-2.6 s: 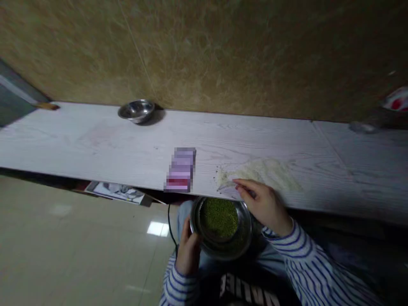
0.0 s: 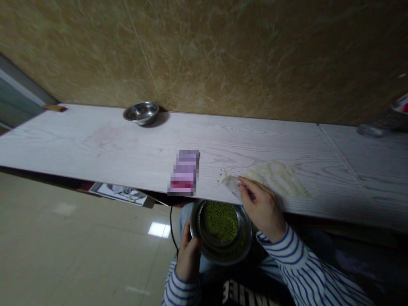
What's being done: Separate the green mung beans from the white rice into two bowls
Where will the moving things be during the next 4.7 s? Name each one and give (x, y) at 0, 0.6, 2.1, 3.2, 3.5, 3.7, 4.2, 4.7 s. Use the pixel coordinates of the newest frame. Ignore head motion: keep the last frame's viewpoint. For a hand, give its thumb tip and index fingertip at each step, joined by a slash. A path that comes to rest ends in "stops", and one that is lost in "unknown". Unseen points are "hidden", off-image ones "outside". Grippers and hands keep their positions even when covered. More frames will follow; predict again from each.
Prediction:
clear plastic scraper: (233, 184) (245, 188) (235, 191) (244, 192) (234, 190) (228, 187) stops
right hand: (243, 187)/(233, 179) (255, 190)/(247, 183) (245, 191)/(238, 182) (254, 195)/(246, 186) (243, 195)/(237, 187) (238, 191)/(229, 185) stops

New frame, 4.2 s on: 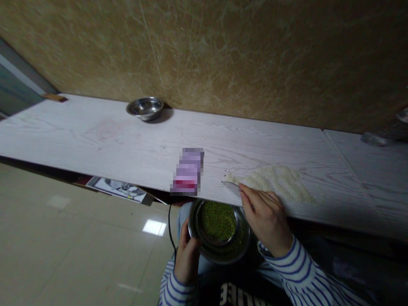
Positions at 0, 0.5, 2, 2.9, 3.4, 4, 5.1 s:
clear plastic scraper: (233, 189) (231, 188) (223, 193) (236, 195) (238, 196) (239, 195) (236, 193)
right hand: (243, 193)/(235, 186) (242, 193)/(233, 185) (231, 199)/(225, 190) (246, 202)/(240, 193) (248, 202)/(242, 193) (249, 201)/(243, 192) (245, 196)/(239, 187)

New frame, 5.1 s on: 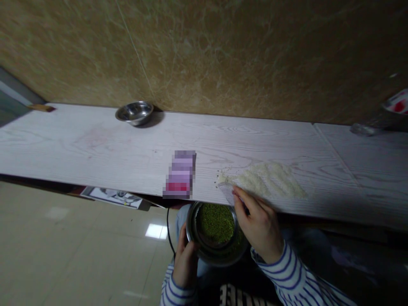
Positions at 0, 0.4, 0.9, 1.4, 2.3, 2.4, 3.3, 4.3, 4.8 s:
steel bowl of green mung beans: (217, 232) (216, 232) (217, 232) (217, 233) (218, 232) (218, 232) (217, 232) (210, 229) (204, 229)
clear plastic scraper: (228, 193) (225, 194) (228, 194) (234, 194) (240, 191) (242, 191) (237, 192) (220, 183) (215, 185)
left hand: (196, 236)/(192, 217) (196, 238)/(192, 218) (196, 237)/(192, 218) (195, 237)/(193, 218) (196, 236)/(192, 219) (197, 236)/(193, 218) (196, 238)/(192, 218) (189, 237)/(184, 216) (181, 237)/(178, 218)
right hand: (237, 195)/(230, 187) (234, 197)/(229, 188) (237, 199)/(230, 190) (243, 198)/(238, 189) (249, 195)/(244, 187) (252, 194)/(246, 186) (247, 194)/(239, 186) (231, 185)/(223, 180) (225, 185)/(217, 179)

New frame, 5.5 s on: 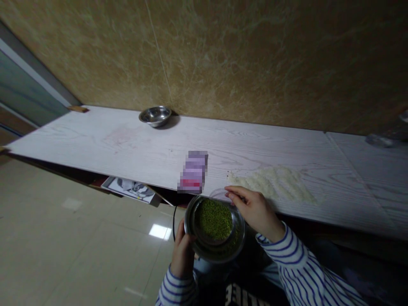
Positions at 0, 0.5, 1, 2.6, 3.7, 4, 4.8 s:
steel bowl of green mung beans: (215, 228) (223, 234) (226, 231) stops
clear plastic scraper: (221, 195) (253, 196) (264, 194) (250, 182) (243, 188) (239, 193) (240, 193)
left hand: (193, 232)/(191, 216) (202, 237)/(199, 220) (205, 229)/(203, 216) stops
right hand: (230, 194)/(222, 189) (263, 196)/(257, 189) (276, 198)/(270, 190) (260, 185)/(251, 179) (254, 191)/(246, 186) (250, 198)/(243, 192) (253, 196)/(244, 191)

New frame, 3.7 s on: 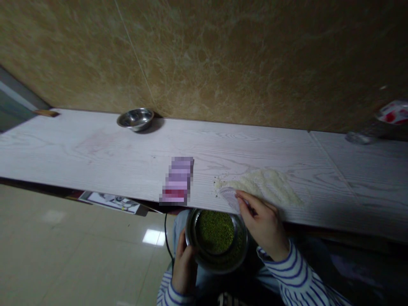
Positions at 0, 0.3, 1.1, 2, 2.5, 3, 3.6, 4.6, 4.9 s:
clear plastic scraper: (229, 196) (225, 202) (226, 201) (223, 199) (226, 192) (244, 189) (233, 188) (236, 193) (219, 194)
right hand: (240, 199)/(232, 193) (237, 206)/(230, 201) (240, 204)/(231, 199) (235, 202)/(226, 198) (235, 194)/(228, 188) (253, 190)/(247, 184) (240, 187)/(234, 181) (244, 193)/(237, 187) (229, 194)/(220, 189)

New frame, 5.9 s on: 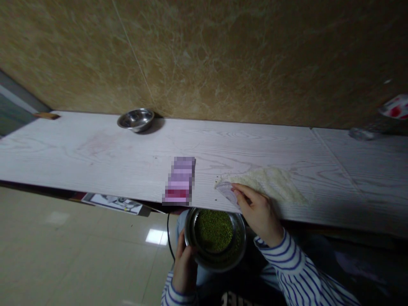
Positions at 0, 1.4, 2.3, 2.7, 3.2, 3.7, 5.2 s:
clear plastic scraper: (227, 191) (231, 191) (228, 189) (220, 189) (233, 187) (233, 186) (221, 176)
right hand: (238, 191)/(229, 186) (240, 191)/(232, 186) (237, 189)/(228, 183) (231, 188)/(222, 183) (241, 187)/(234, 181) (241, 185)/(234, 179) (230, 176)/(222, 171)

